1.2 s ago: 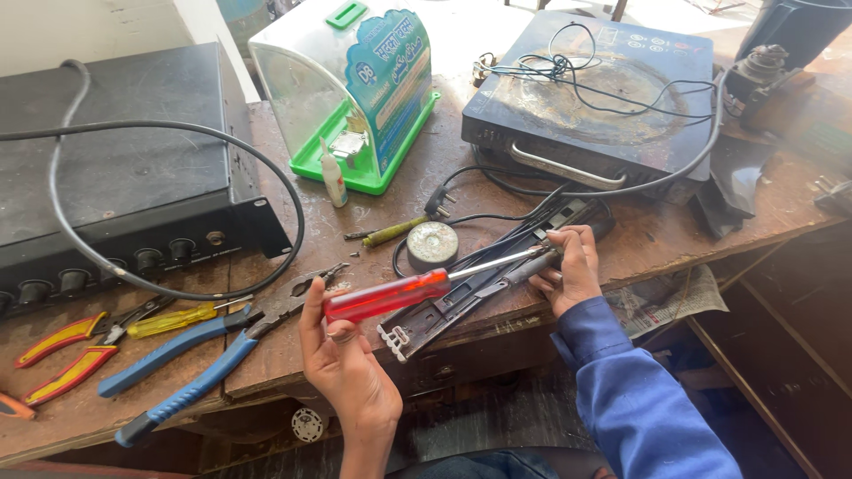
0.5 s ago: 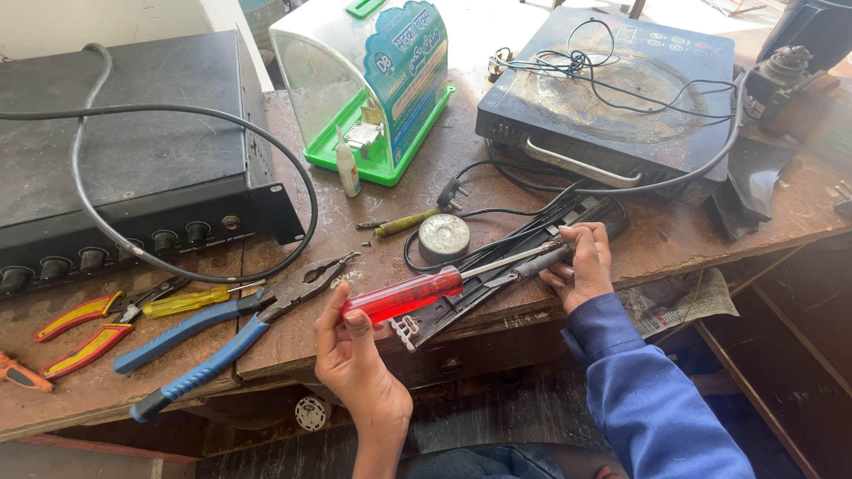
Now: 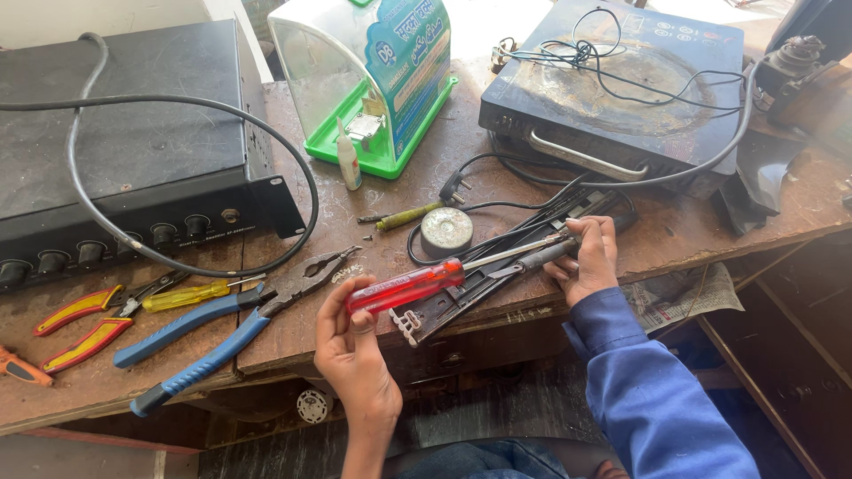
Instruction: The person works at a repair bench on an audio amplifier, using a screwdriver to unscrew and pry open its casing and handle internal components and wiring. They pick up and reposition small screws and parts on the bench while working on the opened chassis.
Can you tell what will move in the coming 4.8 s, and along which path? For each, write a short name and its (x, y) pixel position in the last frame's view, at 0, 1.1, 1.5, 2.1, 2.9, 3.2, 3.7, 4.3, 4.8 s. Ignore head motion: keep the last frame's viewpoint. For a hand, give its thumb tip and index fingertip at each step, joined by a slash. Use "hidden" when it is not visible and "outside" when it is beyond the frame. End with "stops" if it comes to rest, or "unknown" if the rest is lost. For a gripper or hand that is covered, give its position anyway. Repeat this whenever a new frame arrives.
left hand: (367, 305)/(352, 282) (356, 290)/(331, 260) (349, 280)/(331, 254) (345, 288)/(334, 258) (362, 283)/(375, 276) (374, 271)/(361, 249) (402, 297)/(388, 274) (412, 294)/(388, 251) (340, 257)/(345, 263)

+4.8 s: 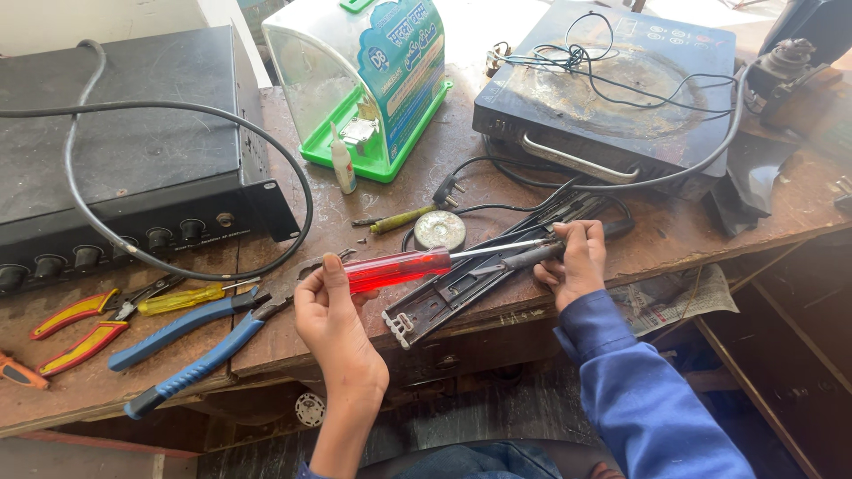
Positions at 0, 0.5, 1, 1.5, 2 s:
left hand: (330, 261)/(337, 267) (341, 275)/(336, 261) (339, 279)/(328, 250) (351, 285)/(331, 256) (346, 288)/(334, 260)

